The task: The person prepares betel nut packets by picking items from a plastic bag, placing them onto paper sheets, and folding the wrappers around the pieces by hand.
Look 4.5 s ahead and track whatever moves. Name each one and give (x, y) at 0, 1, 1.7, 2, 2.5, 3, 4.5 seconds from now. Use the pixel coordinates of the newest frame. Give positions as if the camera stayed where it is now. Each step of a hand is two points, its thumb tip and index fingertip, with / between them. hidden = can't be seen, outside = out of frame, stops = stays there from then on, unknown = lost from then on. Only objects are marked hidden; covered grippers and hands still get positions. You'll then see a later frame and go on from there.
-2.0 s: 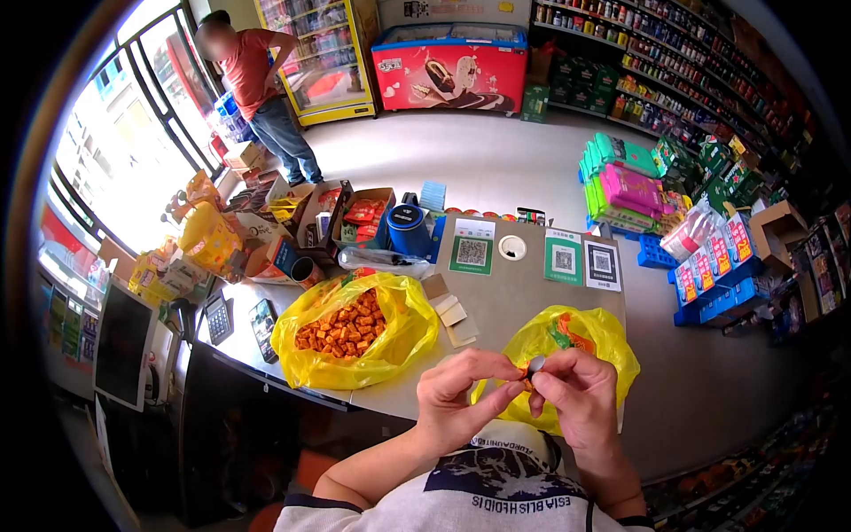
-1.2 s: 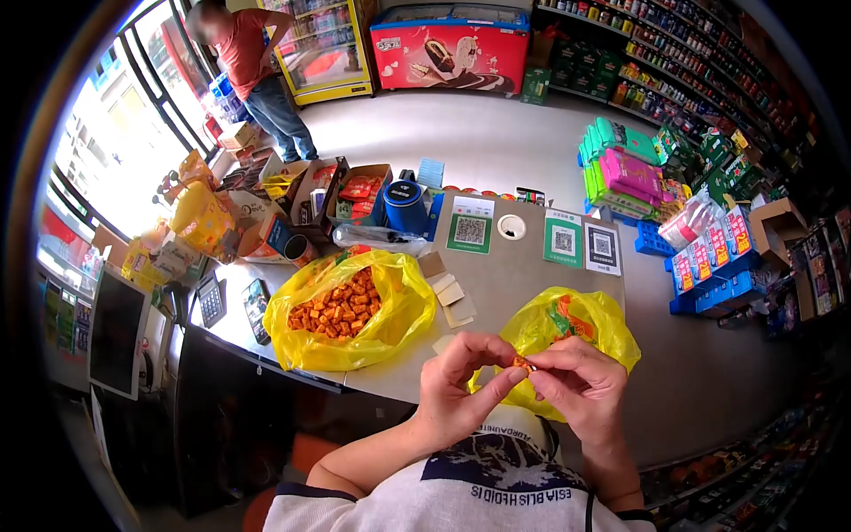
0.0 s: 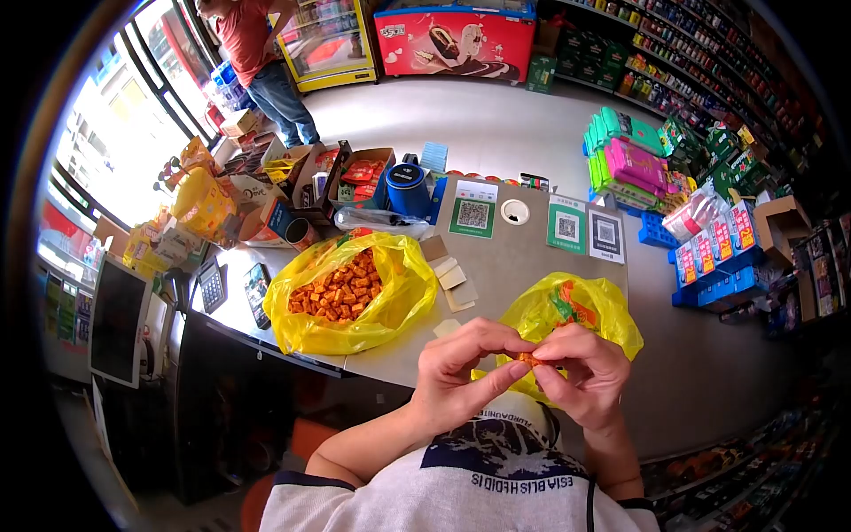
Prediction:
orange wrapped betel nut packet: (531, 359) (533, 358) (496, 338) (430, 311) hidden hidden hidden
left hand: (522, 371)/(525, 350) (528, 373)/(524, 346) (499, 353)/(487, 333) (431, 319)/(431, 312) (313, 283)/(313, 280) (453, 340)/(457, 327) (444, 330)/(439, 324)
right hand: (537, 369)/(543, 353) (537, 370)/(545, 348) (515, 330)/(501, 333) (478, 340)/(466, 332) (559, 347)/(567, 327) (551, 356)/(557, 328) (555, 342)/(548, 334)

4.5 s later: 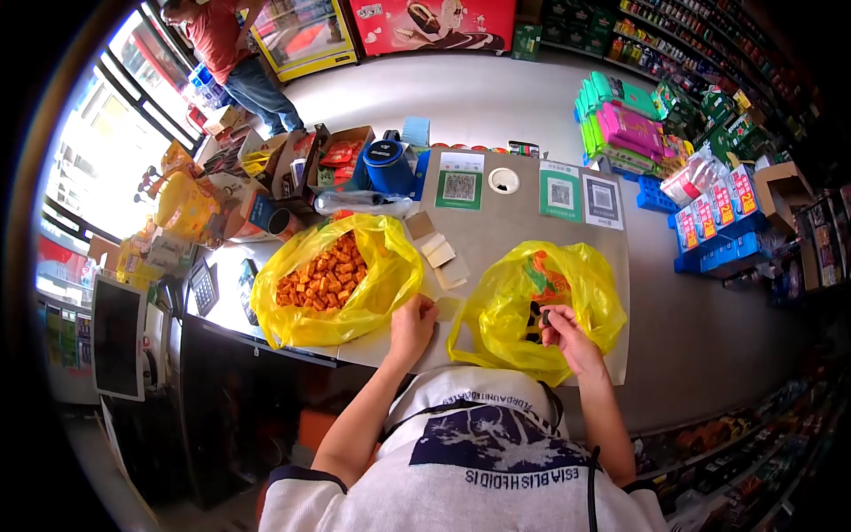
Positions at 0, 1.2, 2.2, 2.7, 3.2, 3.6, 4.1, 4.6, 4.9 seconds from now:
orange and white paper wrapper: (441, 310) (495, 338) (489, 340) (491, 341) (496, 348) stops
dark betel nut piece: (547, 318) (495, 343) (496, 340) (497, 341) (500, 342) stops
left hand: (434, 311)/(429, 305) (490, 328)/(494, 333) (488, 326)/(496, 330) (491, 333)/(498, 330) (494, 352)/(494, 341) (492, 356)/(489, 340) (479, 337)/(489, 334) (492, 356)/(488, 345) (491, 356)/(487, 350)
right hand: (552, 318)/(544, 309) (511, 349)/(509, 334) (507, 349)/(508, 333) (508, 350)/(509, 334) (512, 350)/(512, 337) (508, 352)/(509, 345) (515, 350)/(511, 338) (508, 357)/(511, 349) (505, 358)/(511, 352)

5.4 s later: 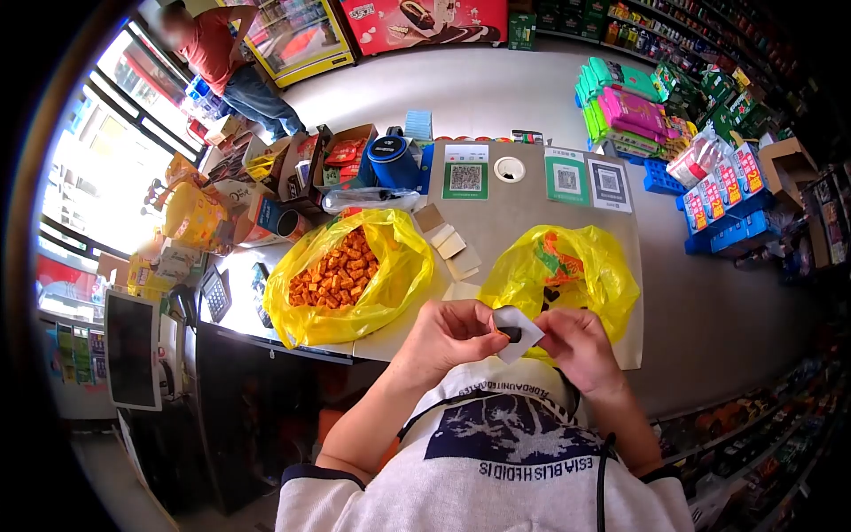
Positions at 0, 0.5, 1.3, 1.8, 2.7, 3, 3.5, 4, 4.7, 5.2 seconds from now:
orange and white paper wrapper: (515, 332) (516, 332) (520, 329) (530, 322) (530, 327) (532, 328) (526, 328) (527, 334) (528, 332) (522, 343)
dark betel nut piece: (511, 334) (517, 333) (521, 331) (529, 327) (528, 335) (529, 336) (523, 335) (528, 337) (529, 335) hidden
left hand: (505, 341)/(498, 333) (510, 345)/(506, 332) (512, 346)/(505, 335) (522, 345)/(515, 327) (517, 350)/(510, 329) (518, 351)/(513, 332) (512, 349)/(507, 329) (516, 351)/(511, 335) (517, 347)/(512, 329) (516, 349)/(518, 329)
right hand: (556, 317)/(535, 323) (531, 340)/(529, 327) (523, 342)/(532, 334) (528, 341)/(538, 331) (545, 332)/(541, 327) (544, 333)/(545, 332) (541, 332)/(534, 326) (541, 339)/(537, 329) (537, 340)/(533, 326) (535, 353)/(527, 336)

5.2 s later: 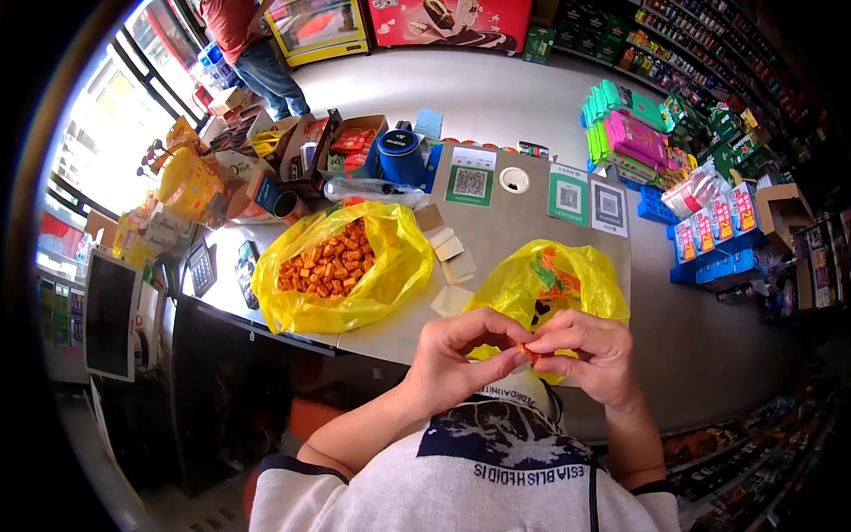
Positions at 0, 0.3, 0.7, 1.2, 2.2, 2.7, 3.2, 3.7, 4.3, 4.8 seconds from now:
orange and white paper wrapper: (527, 354) (522, 358) (521, 362) (518, 363) (531, 307) (519, 318) (520, 348) (528, 338) (529, 342) (531, 350)
dark betel nut piece: hidden hidden hidden hidden hidden (517, 319) (522, 329) (528, 338) (529, 340) hidden
left hand: (520, 359)/(524, 339) (518, 356)/(517, 341) (509, 354)/(521, 336) (510, 352)/(522, 341) (509, 308)/(506, 280) (518, 337)/(509, 316) (523, 362)/(517, 341) (516, 354)/(507, 337) (517, 359)/(508, 341) (519, 363)/(511, 343)
right hand: (538, 364)/(534, 347) (536, 363)/(533, 348) (535, 361)/(531, 344) (541, 371)/(528, 358) (541, 318)/(542, 300) (535, 334)/(536, 311) (533, 347)/(534, 334) (541, 347)/(535, 332) (539, 353)/(539, 338) (535, 359)/(538, 342)

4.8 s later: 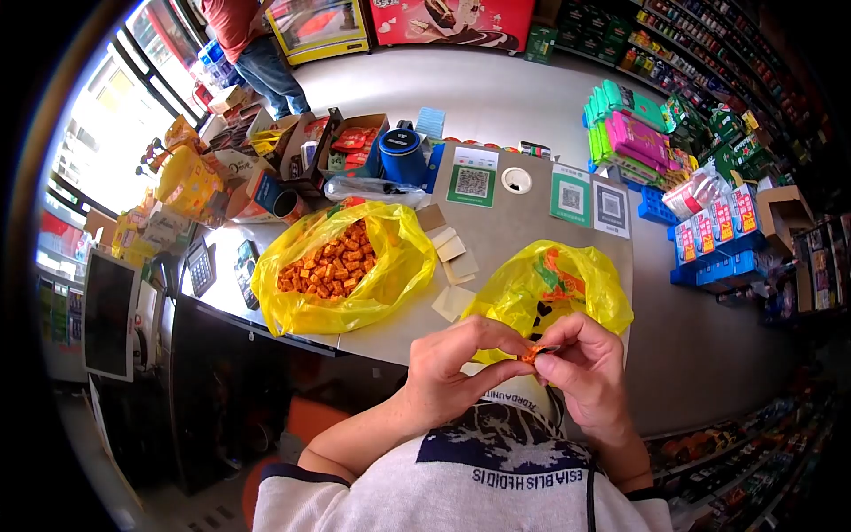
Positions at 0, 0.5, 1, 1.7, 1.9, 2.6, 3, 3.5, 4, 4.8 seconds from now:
orange and white paper wrapper: (536, 354) (533, 356) (528, 368) (527, 365) (529, 365) (531, 363) (533, 363) (534, 366) (531, 378) (535, 374)
left hand: (524, 367)/(516, 347) (523, 369)/(518, 351) (519, 367)/(519, 348) (517, 362)/(514, 349) (518, 365)/(516, 349) (526, 370)/(512, 344) (527, 370)/(516, 347) (526, 374)/(516, 351) (526, 376)/(525, 362) (527, 378)/(520, 363)
right hand: (540, 363)/(543, 346) (546, 365)/(544, 342) (540, 374)/(536, 360) (541, 366)/(538, 349) (539, 371)/(541, 353) (548, 369)/(548, 355) (547, 365)/(553, 353) (548, 375)/(551, 359) (542, 381)/(546, 369) (538, 378)/(548, 359)

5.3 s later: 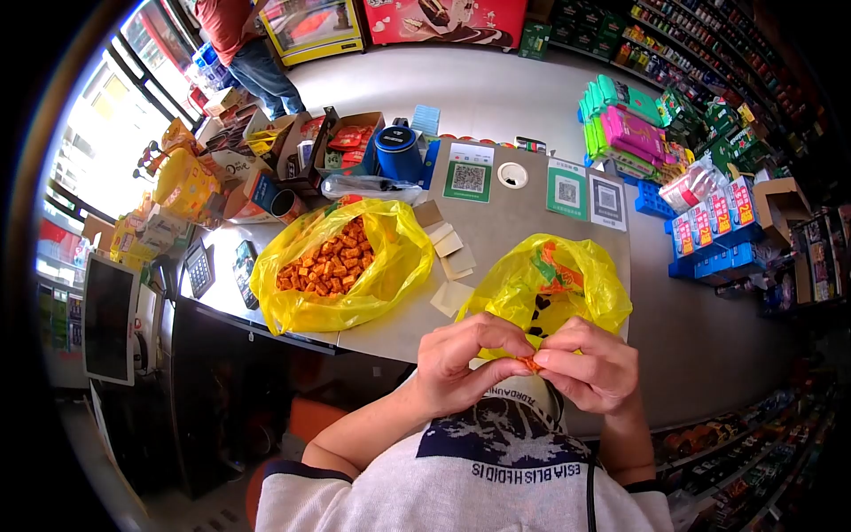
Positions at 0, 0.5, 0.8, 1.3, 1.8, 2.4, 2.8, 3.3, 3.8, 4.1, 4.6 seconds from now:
orange and white paper wrapper: (531, 363) (532, 368) (538, 360) (535, 344) (539, 340) (506, 334) (506, 333) (506, 335) (509, 331) (517, 339) hidden
left hand: (529, 368)/(517, 351) (527, 377)/(526, 357) (529, 369)/(530, 359) (524, 352)/(523, 335) (522, 358)/(523, 332) (494, 338)/(500, 322) (492, 331)/(503, 321) (494, 331)/(501, 324) (497, 346)/(496, 319) (510, 362)/(500, 318) (376, 276)/(377, 266)
right hand: (540, 371)/(543, 356) (541, 371)/(545, 354) (542, 365)/(538, 348) (538, 353)/(537, 333) (531, 356)/(542, 322) (507, 352)/(531, 311) (508, 347)/(523, 324) (499, 342)/(520, 329) (510, 341)/(524, 326) (519, 345)/(526, 328) (535, 324)/(535, 304)

